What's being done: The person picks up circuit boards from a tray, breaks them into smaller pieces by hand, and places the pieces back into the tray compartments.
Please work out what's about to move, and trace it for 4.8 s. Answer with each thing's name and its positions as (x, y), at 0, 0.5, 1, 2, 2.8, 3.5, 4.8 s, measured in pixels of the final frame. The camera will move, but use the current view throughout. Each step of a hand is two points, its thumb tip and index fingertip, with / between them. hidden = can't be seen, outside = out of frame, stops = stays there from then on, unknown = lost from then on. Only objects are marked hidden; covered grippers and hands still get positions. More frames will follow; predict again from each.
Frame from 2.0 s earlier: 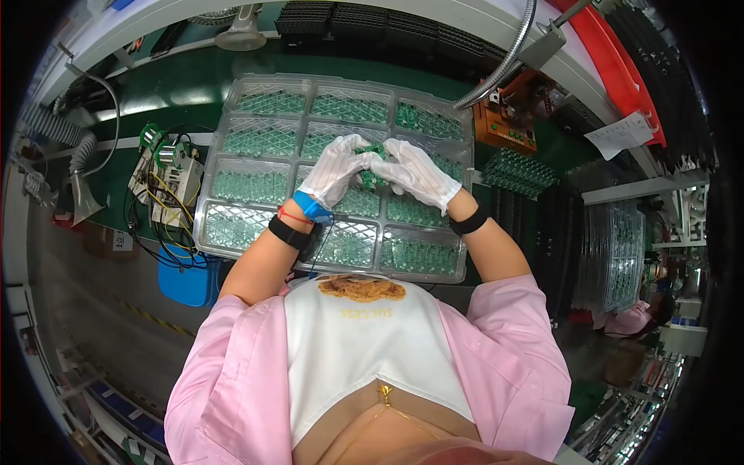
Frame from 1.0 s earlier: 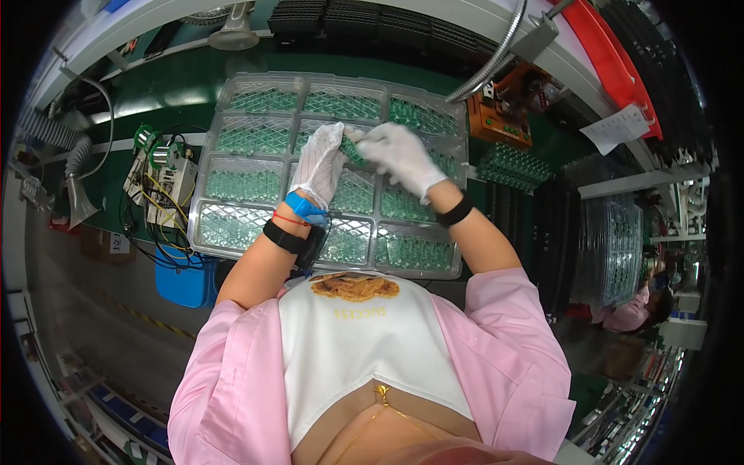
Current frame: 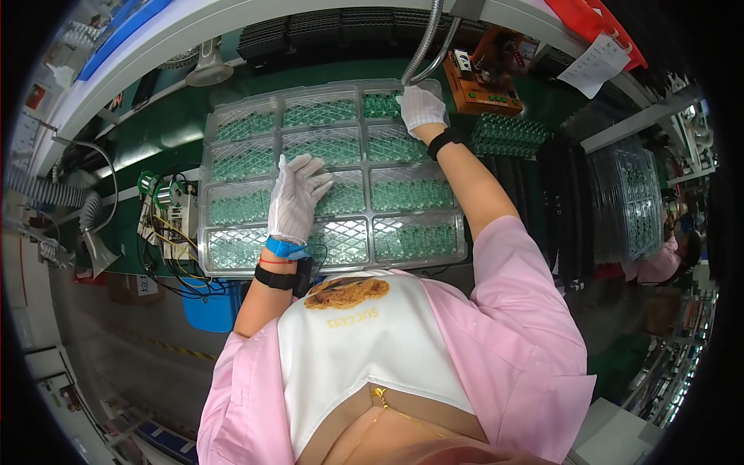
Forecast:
green circuit board strip: (510, 128) (510, 128) (506, 122) (337, 195) (354, 181) (349, 213) (380, 194)
green circuit board strip: (508, 141) (508, 141) (502, 136) (283, 207) (272, 179) (268, 187) (268, 187)
left hand: (278, 163)/(308, 157) (218, 201)/(245, 185) (229, 218)/(257, 201) (294, 204)/(309, 190) (282, 185)/(280, 169) (361, 183)/(361, 168) (380, 182)/(387, 173)
right hand: (399, 98)/(408, 97) (508, 144)/(508, 132) (506, 138)/(507, 132) (327, 219)/(320, 190) (369, 199)/(327, 182) (363, 158)/(357, 141) (378, 159)/(389, 153)

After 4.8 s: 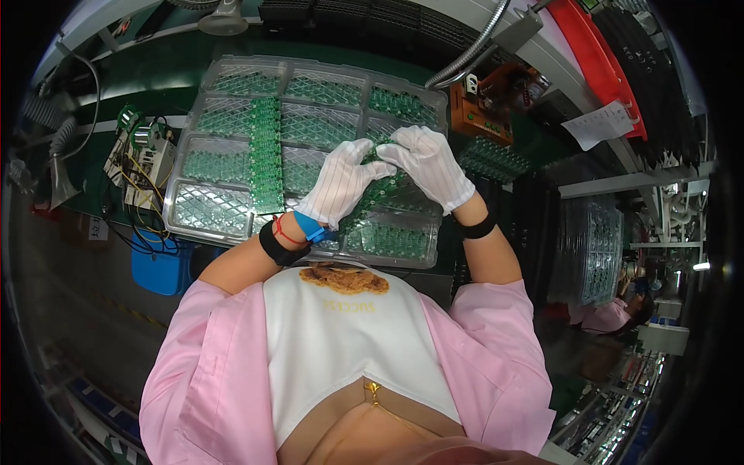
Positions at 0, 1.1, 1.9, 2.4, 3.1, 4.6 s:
green circuit board strip: (374, 186) (381, 192) (300, 179) (194, 219) (222, 175) (229, 122)
left hand: (376, 175)/(386, 167) (378, 185)/(379, 177) (276, 137)/(278, 126) (192, 185)/(177, 165) (214, 170)/(218, 151) (234, 126)/(235, 110)
right hand: (387, 151)/(396, 148) (402, 178)/(394, 167) (434, 102)/(442, 104) (439, 111)/(446, 112) (229, 170)/(242, 144) (291, 71)/(294, 81)

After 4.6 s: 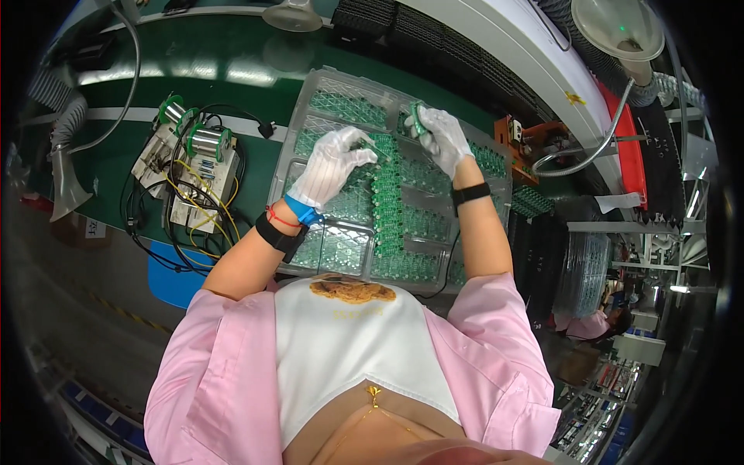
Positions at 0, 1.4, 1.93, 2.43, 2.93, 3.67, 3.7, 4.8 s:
green circuit board strip: (362, 159) (362, 161) (370, 165) (365, 164) (372, 169) (362, 166) (361, 166) (375, 163)
left hand: (368, 165)/(370, 147) (359, 160)/(350, 143) (365, 174)/(357, 157) (364, 165)/(361, 154) (367, 172)/(358, 159) (364, 165)/(356, 154) (366, 166)/(358, 156) (385, 163)/(385, 156)
right hand: (417, 115)/(418, 125) (421, 122)/(424, 127) (374, 171)/(382, 156) (432, 130)/(436, 132) (382, 172)/(386, 158) (435, 129)/(446, 125) (430, 128)/(441, 124) (387, 170)/(388, 153)

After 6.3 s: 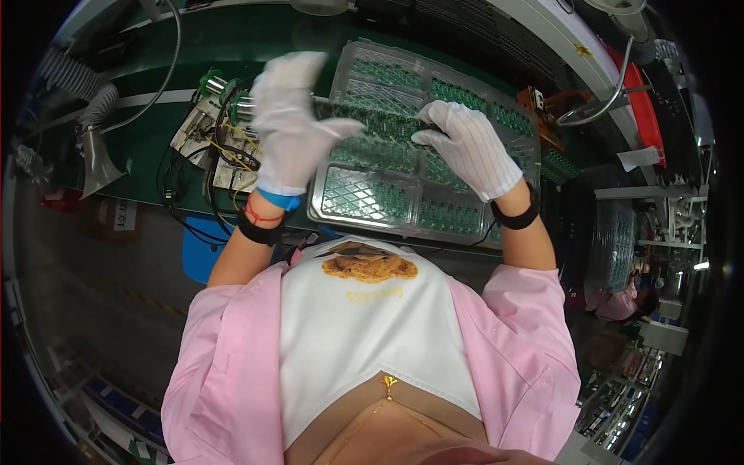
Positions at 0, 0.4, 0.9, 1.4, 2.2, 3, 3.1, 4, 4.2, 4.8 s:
green circuit board strip: (372, 123) (422, 133) (405, 143) (385, 140) (404, 137) (384, 142) (375, 136) (391, 153) (379, 137) (383, 152)
left hand: (342, 89)/(294, 52) (403, 149)/(412, 144) (410, 143)/(407, 127) (390, 124)/(389, 107) (406, 133)/(402, 117) (386, 122)/(377, 121) (379, 117)/(371, 118) (393, 141)/(386, 129) (377, 125)/(363, 118) (384, 139)/(389, 126)
right hand: (423, 136)/(428, 110) (460, 137)/(468, 118) (425, 126)/(432, 112) (357, 62)/(364, 66) (404, 104)/(416, 96) (375, 59)/(388, 58) (368, 62)/(376, 69) (385, 64)/(398, 65) (377, 85)/(376, 83) (401, 63)/(404, 71)

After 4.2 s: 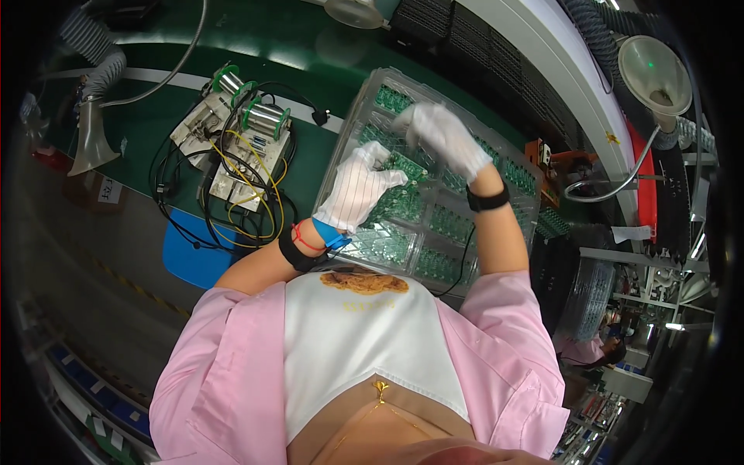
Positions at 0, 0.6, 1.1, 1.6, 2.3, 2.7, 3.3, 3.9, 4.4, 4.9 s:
green circuit board strip: (395, 186) (397, 204) (397, 176) (401, 194) (384, 169) (380, 170) (386, 176) (387, 179) (386, 210) (366, 159)
left hand: (396, 174)/(383, 163) (401, 191)/(409, 180) (402, 177)/(387, 136) (405, 202)/(403, 190) (390, 171)/(380, 163) (381, 165)/(369, 146) (393, 179)/(389, 154) (387, 184)/(380, 157) (387, 216)/(397, 197) (368, 161)/(359, 127)
right hand: (405, 132)/(403, 127) (431, 108)/(431, 116) (414, 102)/(432, 98) (407, 187)/(436, 180) (420, 110)/(429, 110) (400, 141)/(406, 136) (436, 113)/(441, 114) (394, 176)/(411, 171) (428, 192)/(424, 186) (437, 121)/(446, 134)

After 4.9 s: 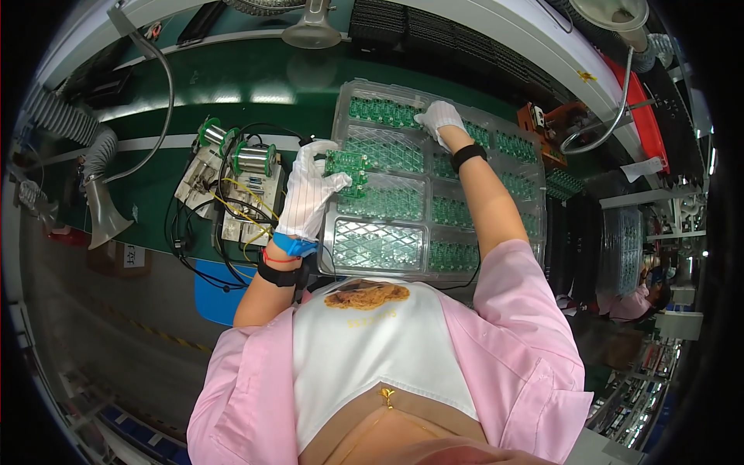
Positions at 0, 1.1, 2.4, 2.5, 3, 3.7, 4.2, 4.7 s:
green circuit board strip: (348, 173) (319, 191) (324, 197) (326, 191) (331, 173) hidden hidden hidden
left hand: (349, 175)/(333, 146) (319, 191)/(319, 184) (317, 177)/(320, 174) (320, 175)/(321, 169) (333, 179)/(328, 159) (293, 198)/(293, 182) (292, 271)/(297, 256) (402, 293)/(393, 274)
right hand: (416, 116)/(429, 126) (350, 134)/(354, 135) (369, 139)/(372, 144) (363, 141)/(371, 142) (337, 171)/(343, 156) (386, 146)/(397, 138) (568, 216)/(577, 191) (562, 189)/(562, 180)

